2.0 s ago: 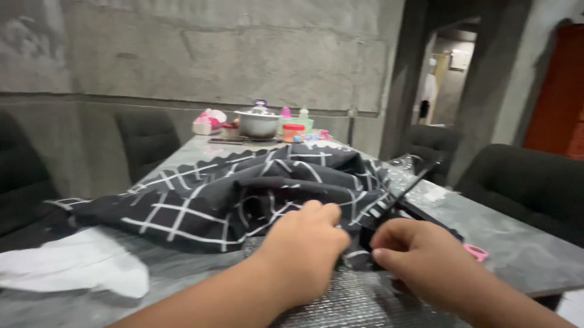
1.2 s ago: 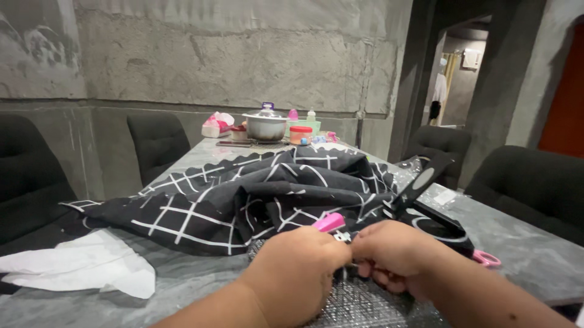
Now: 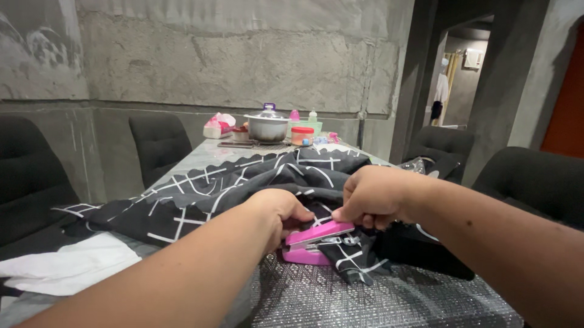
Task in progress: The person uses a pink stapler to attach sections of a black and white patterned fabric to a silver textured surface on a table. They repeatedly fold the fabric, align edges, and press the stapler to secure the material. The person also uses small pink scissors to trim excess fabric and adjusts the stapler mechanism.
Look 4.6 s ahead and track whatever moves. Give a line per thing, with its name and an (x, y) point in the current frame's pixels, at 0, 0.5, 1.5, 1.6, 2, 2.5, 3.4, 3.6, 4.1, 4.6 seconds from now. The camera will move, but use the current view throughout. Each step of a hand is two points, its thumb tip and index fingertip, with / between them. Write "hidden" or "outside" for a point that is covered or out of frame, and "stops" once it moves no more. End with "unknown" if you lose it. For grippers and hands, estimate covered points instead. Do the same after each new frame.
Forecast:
left hand: (312, 214)/(312, 213) (303, 210)/(294, 207) (295, 216)/(276, 204) (296, 217)/(276, 205) (294, 214)/(282, 206) (292, 212)/(282, 206) (288, 211)/(280, 207) stops
right hand: (333, 219)/(353, 216) (338, 229)/(352, 229) (332, 221)/(350, 218) (333, 221)/(350, 218) (330, 223)/(347, 219) (330, 226)/(347, 223) (326, 219)/(342, 215) (334, 228)/(351, 227) (335, 226)/(351, 225) (329, 218)/(346, 214)

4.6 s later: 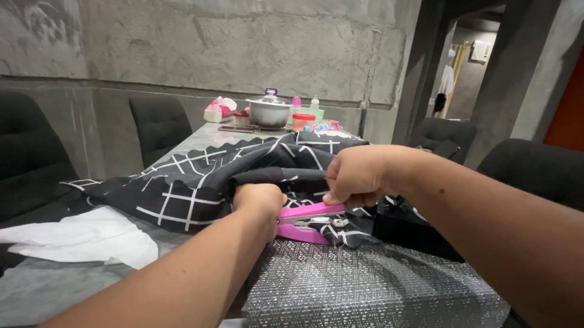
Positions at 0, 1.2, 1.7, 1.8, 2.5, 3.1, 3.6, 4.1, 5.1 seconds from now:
black fabric with white grid pattern: (251, 174) (253, 173) (254, 172) (253, 173) (251, 173) (253, 169) (251, 171) (259, 168) (268, 169)
left hand: (283, 200)/(277, 196) (283, 199)/(279, 197) (280, 197)/(277, 196) (280, 197)/(277, 196) (277, 197)/(276, 196) (277, 195)/(277, 194) (277, 196)/(277, 195) (285, 199)/(269, 204) (294, 196)/(282, 215)
right hand: (326, 204)/(343, 200) (329, 204)/(345, 200) (330, 201)/(345, 200) (329, 202)/(345, 200) (327, 203)/(345, 201) (322, 203)/(341, 200) (324, 211)/(340, 210) (442, 153)/(449, 175) (396, 207)/(397, 198)

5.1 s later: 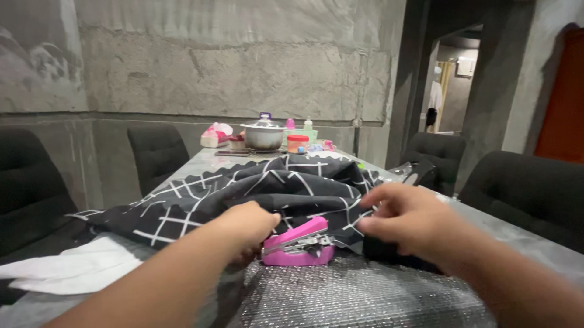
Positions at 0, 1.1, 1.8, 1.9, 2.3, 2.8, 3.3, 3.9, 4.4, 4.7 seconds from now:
pink stapler-style hand sewing machine: (297, 244) (350, 253) (366, 261) (365, 261) (364, 260) (363, 262) (372, 263) (373, 269) (382, 269) (392, 271)
black fabric with white grid pattern: (253, 192) (245, 200) (250, 203) (252, 203) (249, 204) stops
left hand: (279, 218)/(268, 237) (299, 202)/(301, 241) (327, 214)/(337, 218) (325, 214)/(335, 219) (322, 214)/(332, 217) (318, 212)/(328, 215) (307, 208)/(317, 210) (308, 213)/(323, 214) (294, 213)/(310, 211) (293, 216)/(304, 218)
right hand: (375, 225)/(377, 215) (374, 213)/(328, 244) (390, 214)/(348, 226) (386, 209)/(342, 222) (387, 216)/(350, 228) (389, 214)/(353, 223) (393, 214)/(358, 229) (393, 211)/(362, 236) (401, 212)/(379, 239) (409, 213)/(376, 254)

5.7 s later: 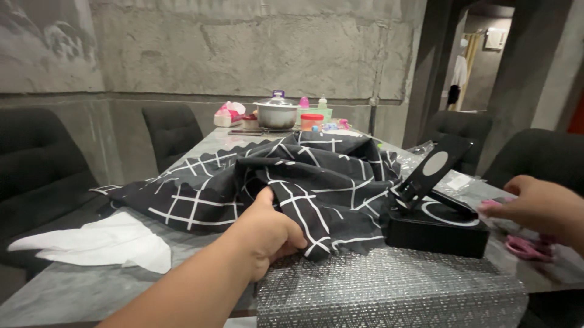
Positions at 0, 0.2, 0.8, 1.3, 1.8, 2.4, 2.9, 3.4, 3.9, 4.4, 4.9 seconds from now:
pink stapler-style hand sewing machine: (497, 207) (513, 225) stops
left hand: (301, 238)/(282, 191) (297, 236)/(272, 191) (303, 238)/(291, 195) (318, 220)/(316, 217) (301, 214)/(268, 201) (311, 251)/(300, 251) (313, 248)/(306, 248) (348, 300)/(329, 261) (335, 288)/(330, 283) (321, 207)/(333, 213) (317, 203)/(331, 217)
right hand: (480, 208)/(514, 190) (486, 168)/(493, 166) (334, 255)/(332, 245) (328, 260)/(322, 248) (321, 265)/(317, 253) (359, 284)/(349, 274) (362, 286)/(351, 274) (372, 281)/(365, 248) (366, 287)/(352, 250) (361, 220)/(353, 191) (373, 229)/(372, 233)

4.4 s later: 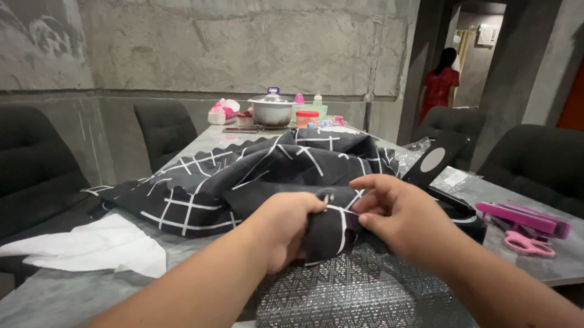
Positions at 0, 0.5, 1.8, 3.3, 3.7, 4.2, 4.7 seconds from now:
left hand: (319, 205)/(332, 211) (315, 200)/(330, 215) (318, 204)/(331, 212) (345, 264)/(346, 245) (354, 277)/(363, 216) (343, 208)/(357, 219) (335, 209)/(347, 216)
right hand: (360, 217)/(352, 188) (372, 227)/(371, 231) (346, 222)/(348, 225) (381, 237)/(373, 241) (393, 220)/(380, 229) (403, 191)/(398, 191) (375, 223)/(372, 231)

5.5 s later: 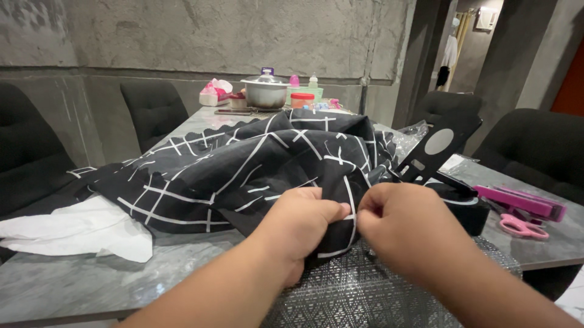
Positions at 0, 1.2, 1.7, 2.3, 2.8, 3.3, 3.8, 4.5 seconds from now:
left hand: (348, 207)/(354, 208) (337, 203)/(346, 200) (339, 201)/(343, 194) (335, 200)/(326, 190) (339, 203)/(348, 201) stops
right hand: (364, 216)/(366, 222) (364, 210)/(369, 225) (371, 209)/(368, 219) (366, 222)/(366, 222) (366, 222)/(365, 224) (367, 224)/(377, 237) (361, 225)/(364, 236) (371, 215)/(370, 221)

